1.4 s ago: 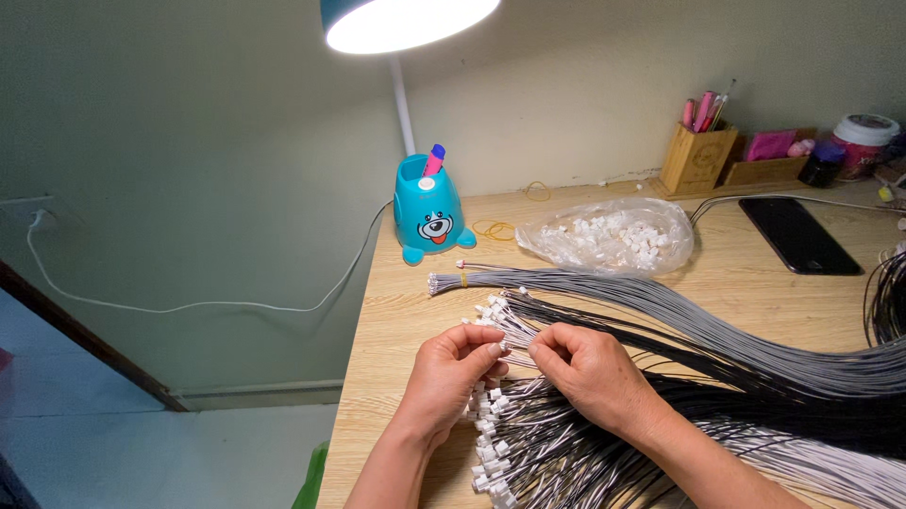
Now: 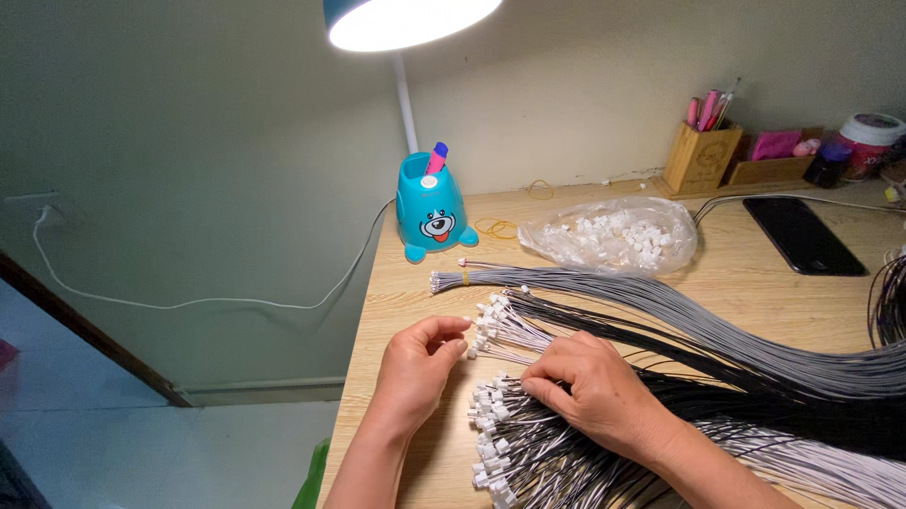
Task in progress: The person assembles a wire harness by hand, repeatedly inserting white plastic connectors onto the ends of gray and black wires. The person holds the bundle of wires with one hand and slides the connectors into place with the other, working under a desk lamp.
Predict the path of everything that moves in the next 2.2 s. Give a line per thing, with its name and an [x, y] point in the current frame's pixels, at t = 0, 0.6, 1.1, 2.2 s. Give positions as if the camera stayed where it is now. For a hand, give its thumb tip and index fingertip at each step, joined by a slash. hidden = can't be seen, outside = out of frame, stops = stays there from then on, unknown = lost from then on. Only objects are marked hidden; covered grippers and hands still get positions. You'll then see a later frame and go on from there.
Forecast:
white wire with white plastic connector: [488, 353] [492, 347] [511, 357] [510, 342]
left hand: [462, 341]/[472, 328] [480, 339]/[477, 334] [509, 337]/[501, 314] [495, 325]/[498, 331]
right hand: [522, 384]/[529, 390] [532, 372]/[528, 372] [520, 389]/[528, 395] [543, 321]/[547, 334]

